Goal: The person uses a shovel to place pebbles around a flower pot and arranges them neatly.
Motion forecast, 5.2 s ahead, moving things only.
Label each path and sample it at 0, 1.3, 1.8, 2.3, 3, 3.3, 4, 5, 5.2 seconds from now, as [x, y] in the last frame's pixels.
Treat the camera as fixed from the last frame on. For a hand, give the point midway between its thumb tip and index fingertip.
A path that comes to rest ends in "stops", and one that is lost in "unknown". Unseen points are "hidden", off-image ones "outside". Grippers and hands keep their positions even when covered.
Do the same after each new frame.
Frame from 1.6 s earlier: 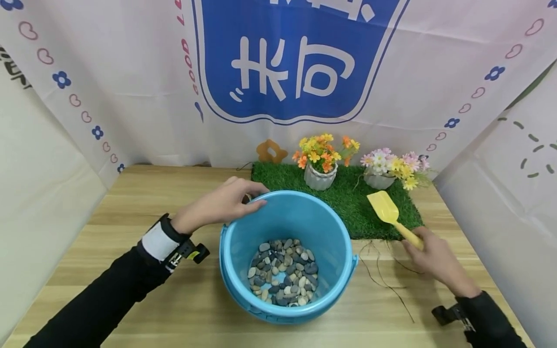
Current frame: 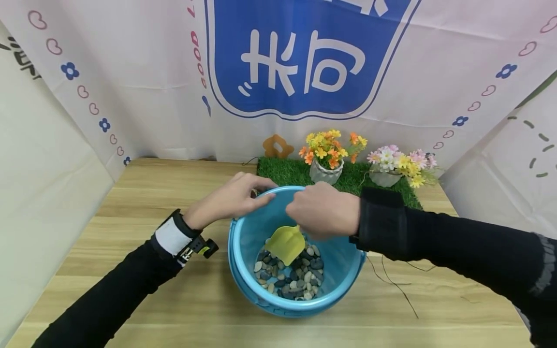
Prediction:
yellow plastic shovel: [292, 238] [288, 260] [287, 260] [288, 260] [291, 254] [289, 259] [286, 249] [285, 255] [286, 257]
right hand: [295, 223] [292, 239] [294, 240] [295, 249] [305, 238] [300, 242] [298, 236] [294, 240] [296, 246]

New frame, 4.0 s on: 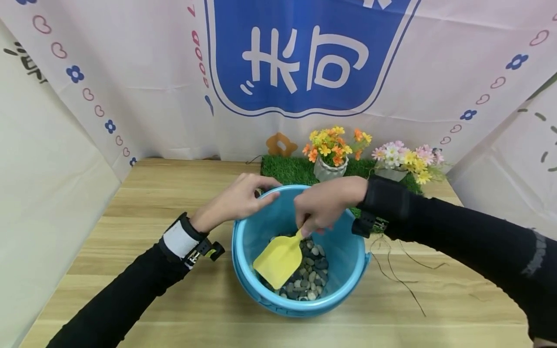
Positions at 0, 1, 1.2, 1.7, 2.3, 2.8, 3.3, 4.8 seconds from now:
yellow plastic shovel: [290, 247] [289, 254] [291, 256] [286, 251] [283, 255] [292, 258] [298, 252] [325, 240]
small bunch of grey and tan pebbles: hidden hidden hidden hidden hidden [268, 279] [266, 275] [285, 254]
right hand: [302, 235] [298, 239] [300, 245] [291, 239] [288, 247] [301, 246] [306, 245] [341, 239]

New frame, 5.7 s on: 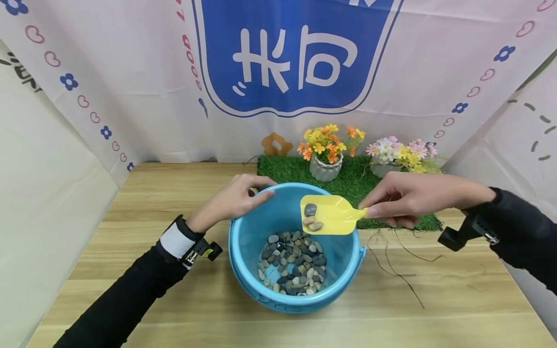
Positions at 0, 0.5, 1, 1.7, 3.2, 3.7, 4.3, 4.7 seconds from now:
yellow plastic shovel: [348, 215] [366, 210] [380, 203] [389, 208] [415, 211] [425, 211] [426, 209] [424, 206]
small bunch of grey and tan pebbles: [312, 218] [329, 208] [347, 194] [360, 193] [391, 196] [402, 195] stops
right hand: [357, 216] [380, 215] [388, 208] [397, 218] [418, 224] [424, 221] [424, 218] [422, 216]

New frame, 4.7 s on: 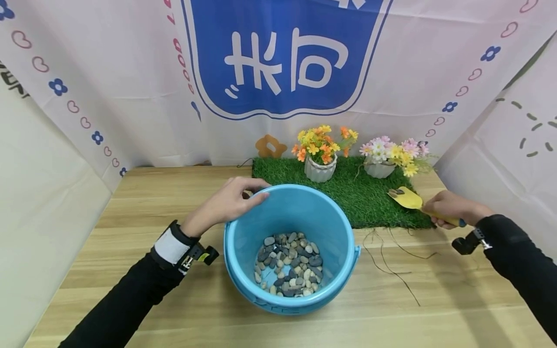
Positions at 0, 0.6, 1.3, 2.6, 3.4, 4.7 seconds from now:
yellow plastic shovel: [417, 204] [420, 202] [425, 204] [377, 193] [335, 196] [304, 214]
right hand: [416, 214] [415, 210] [427, 213] [383, 204] [342, 205] [307, 221]

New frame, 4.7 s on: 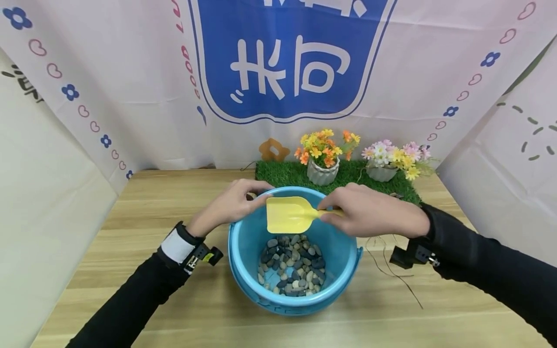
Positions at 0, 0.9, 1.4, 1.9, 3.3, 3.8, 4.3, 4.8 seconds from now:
yellow plastic shovel: [307, 215] [292, 226] [289, 233] [288, 243] [286, 258] [288, 258] [288, 261] [288, 255]
right hand: [310, 221] [300, 220] [293, 223] [288, 231] [293, 247] [295, 244] stops

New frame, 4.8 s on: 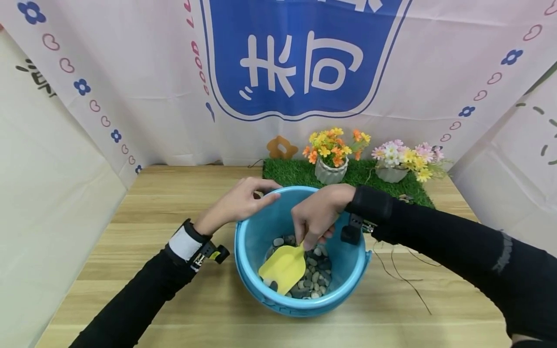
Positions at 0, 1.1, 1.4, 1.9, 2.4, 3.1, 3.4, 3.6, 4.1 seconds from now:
yellow plastic shovel: [295, 256] [300, 250] [303, 248] [310, 241] [320, 234] [339, 221] [348, 215] [356, 212] [379, 210]
pair of dark grey and white pebbles: [271, 284] [266, 275] [265, 273] [269, 264] [280, 249] [300, 227] [308, 218] [316, 213] [340, 207]
right hand: [304, 246] [305, 244] [310, 242] [320, 237] [330, 231] [347, 220] [356, 214] [365, 212] [390, 212]

